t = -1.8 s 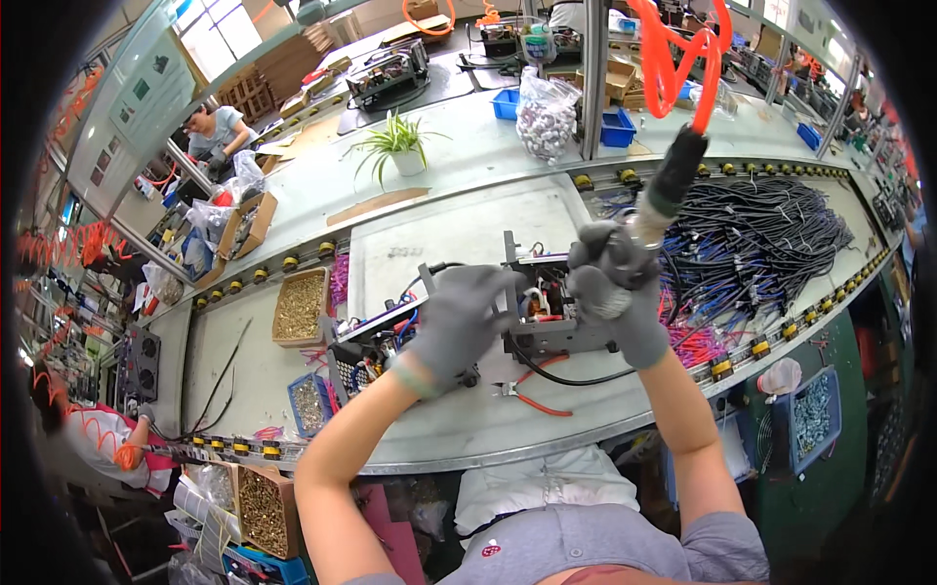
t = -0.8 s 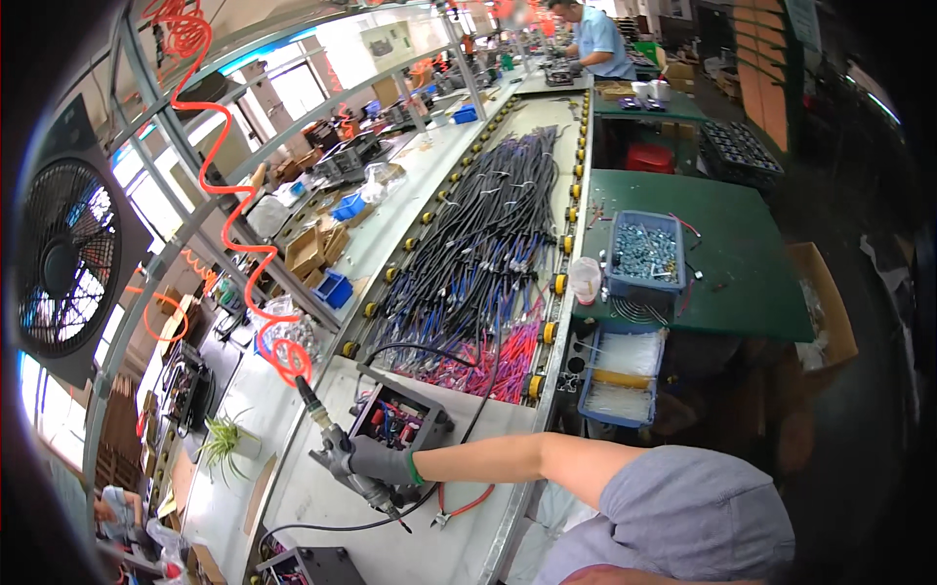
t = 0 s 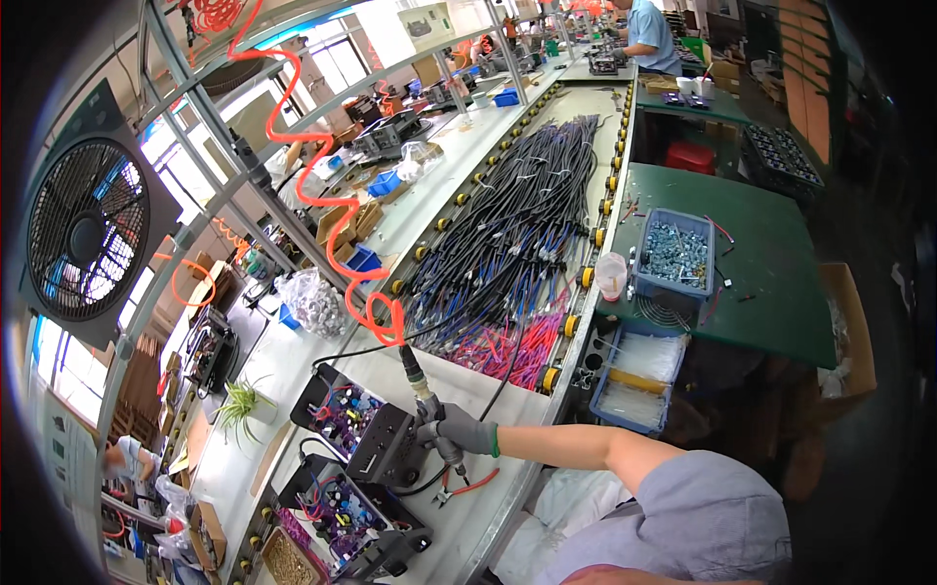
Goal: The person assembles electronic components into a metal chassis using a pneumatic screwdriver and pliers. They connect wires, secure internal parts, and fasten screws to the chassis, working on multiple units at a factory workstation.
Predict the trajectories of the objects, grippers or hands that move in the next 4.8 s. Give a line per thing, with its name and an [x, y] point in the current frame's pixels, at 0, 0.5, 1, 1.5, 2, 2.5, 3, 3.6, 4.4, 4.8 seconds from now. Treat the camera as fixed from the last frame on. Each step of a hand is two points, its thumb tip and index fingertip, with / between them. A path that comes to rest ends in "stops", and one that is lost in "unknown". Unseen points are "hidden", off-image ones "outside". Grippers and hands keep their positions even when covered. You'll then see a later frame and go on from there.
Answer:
pneumatic screwdriver: [433, 417] [436, 424] [503, 492] [506, 489] [496, 491] [485, 520] [527, 484] [519, 501] [496, 550] [479, 560]
open black metal chassis with circuit board: [348, 515] [360, 518] [325, 490] stops
left hand: [385, 541]/[343, 553] [418, 549]/[371, 568] [383, 524]/[346, 530] outside outside outside outside [423, 535]/[420, 531] [403, 551]/[419, 552] [384, 553]/[404, 545]
right hand: [418, 430]/[415, 424] [422, 436]/[419, 424] [504, 505]/[470, 489] [496, 493]/[486, 480] [487, 486]/[491, 490] [468, 518]/[474, 519] [517, 487]/[515, 485] [510, 510]/[497, 489] [508, 567]/[474, 535] [466, 575]/[447, 553]

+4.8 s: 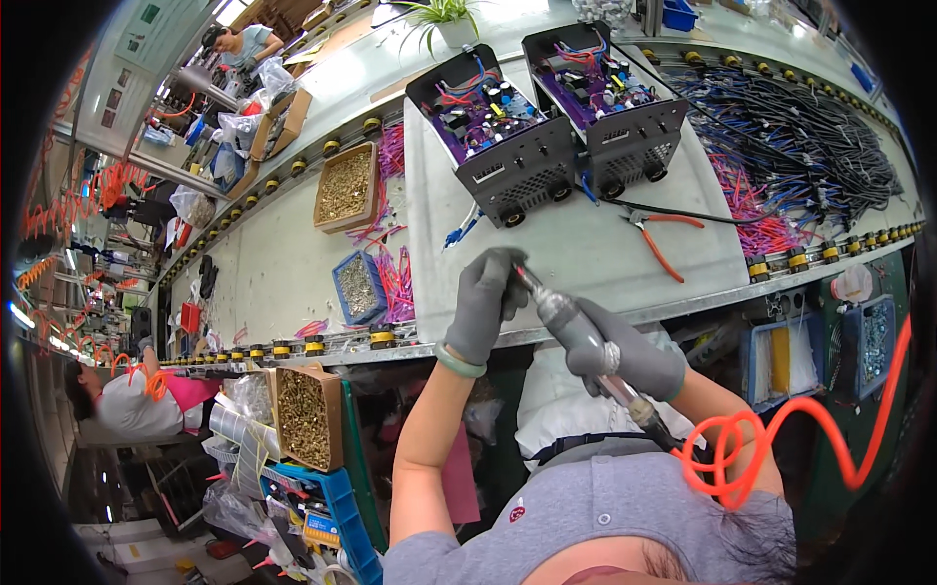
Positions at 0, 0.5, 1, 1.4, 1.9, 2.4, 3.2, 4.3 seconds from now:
pneumatic screwdriver: [589, 348] [552, 299] [537, 306] [566, 308] [645, 354] [645, 357] [636, 364] [630, 352]
left hand: [490, 245]/[512, 253] [458, 170]/[477, 168] [460, 175]/[481, 169] [431, 197]/[452, 190] [552, 314]/[554, 308] [527, 294]/[526, 286] [495, 300]/[492, 291] [541, 246]/[551, 264]
right hand: [571, 354]/[554, 305] [527, 282]/[518, 263] [513, 269]/[501, 266] [557, 281]/[534, 272] [636, 365]/[620, 332] [632, 372]/[618, 330] [627, 377]/[608, 334] [619, 378]/[601, 313]

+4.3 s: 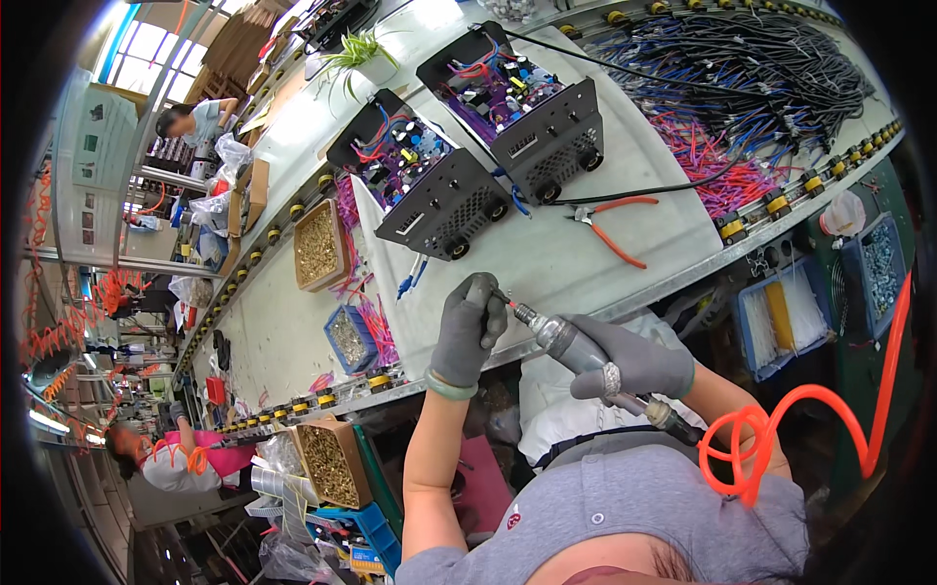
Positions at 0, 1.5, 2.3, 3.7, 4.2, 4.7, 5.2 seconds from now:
pneumatic screwdriver: [589, 361] [562, 264] [611, 343] [619, 353] [631, 334] [607, 269] [602, 268]
open black metal chassis with circuit board: [417, 178] [403, 168] [387, 183] [388, 197] stops
left hand: [481, 276]/[499, 287] [457, 163]/[442, 151] [428, 195]/[405, 183] [516, 258]/[532, 272] [517, 236]/[530, 251] [476, 154]/[492, 165] [488, 151]/[493, 162]
right hand: [575, 393]/[557, 325] [528, 239]/[518, 233] [586, 324]/[586, 338] [604, 370]/[587, 329] [617, 346]/[592, 318] [579, 269]/[571, 245] [576, 259]/[571, 245]

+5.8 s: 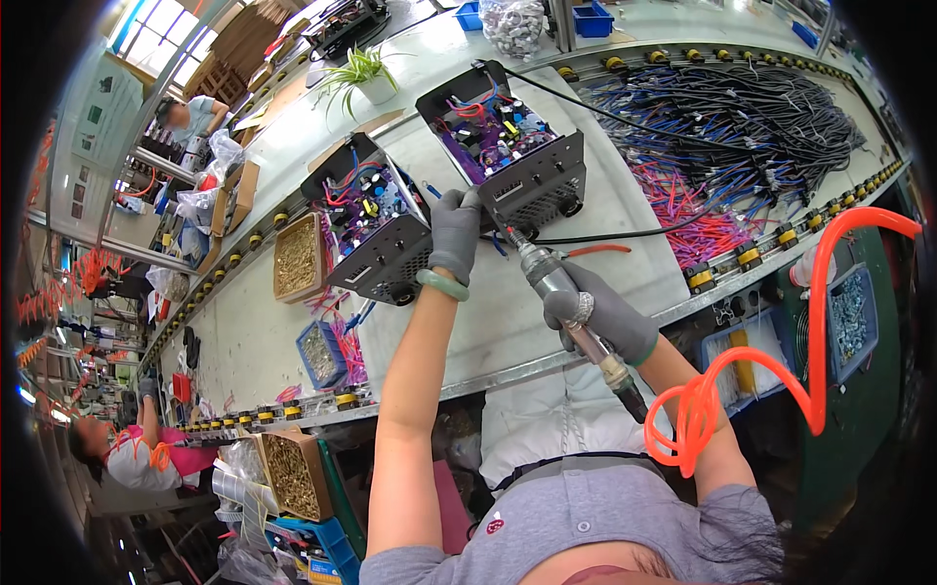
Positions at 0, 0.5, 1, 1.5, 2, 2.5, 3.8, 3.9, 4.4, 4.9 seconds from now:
pneumatic screwdriver: [571, 310] [574, 313] [580, 303] [563, 314] [594, 348] [591, 330] [639, 272] [630, 270] [640, 257] [632, 268]
left hand: [476, 187]/[481, 197] [477, 186]/[482, 201] [480, 185]/[485, 202] [478, 185]/[485, 204] [480, 247]/[498, 257] [508, 254]/[517, 268] [593, 149]/[571, 148] [580, 150]/[562, 148] [579, 148]/[567, 150] [586, 139]/[568, 145]
right hand: [547, 300]/[539, 284] [550, 286]/[540, 282] [552, 294]/[552, 278] [541, 287]/[538, 286] [585, 365]/[571, 322] [589, 359]/[576, 315] [616, 261]/[606, 239] [604, 268]/[603, 233] [622, 245]/[612, 239] [608, 270]/[609, 235]

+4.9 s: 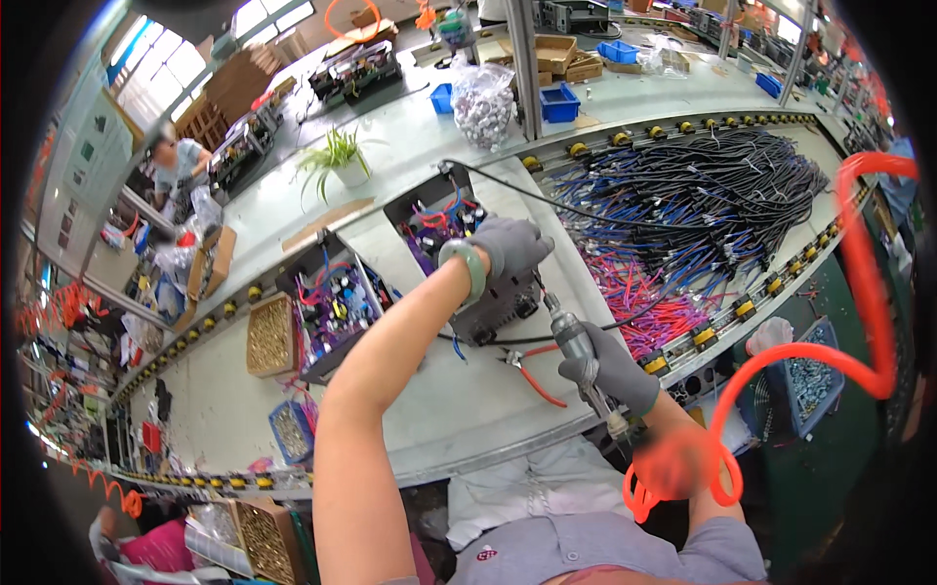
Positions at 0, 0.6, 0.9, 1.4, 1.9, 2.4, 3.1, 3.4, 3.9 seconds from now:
pneumatic screwdriver: [586, 366] [588, 362] [587, 353] [589, 359] [800, 364] hidden hidden hidden hidden
red-handled cutting pliers: [531, 367] [531, 367] [531, 367] [531, 367] [531, 367] [531, 367] [531, 367] [531, 367] [551, 367]
black power cable: [534, 339] [534, 339] [534, 339] [534, 339] [534, 339] [578, 333] [550, 342] [503, 365] [505, 339]
left hand: [544, 242]/[528, 245] [544, 240]/[532, 237] [547, 249]/[516, 255] [547, 247]/[517, 249] [561, 298]/[568, 262] [580, 340]/[574, 329] [581, 375]/[579, 356] [551, 300]/[552, 286] [492, 311]/[508, 310]
right hand: [562, 370]/[565, 334] [571, 358]/[569, 335] [570, 361]/[573, 327] [571, 351]/[566, 338] [824, 351]/[816, 350] [621, 252]/[622, 225] [609, 383]/[598, 365] [552, 254]/[539, 235] [528, 394]/[513, 363]

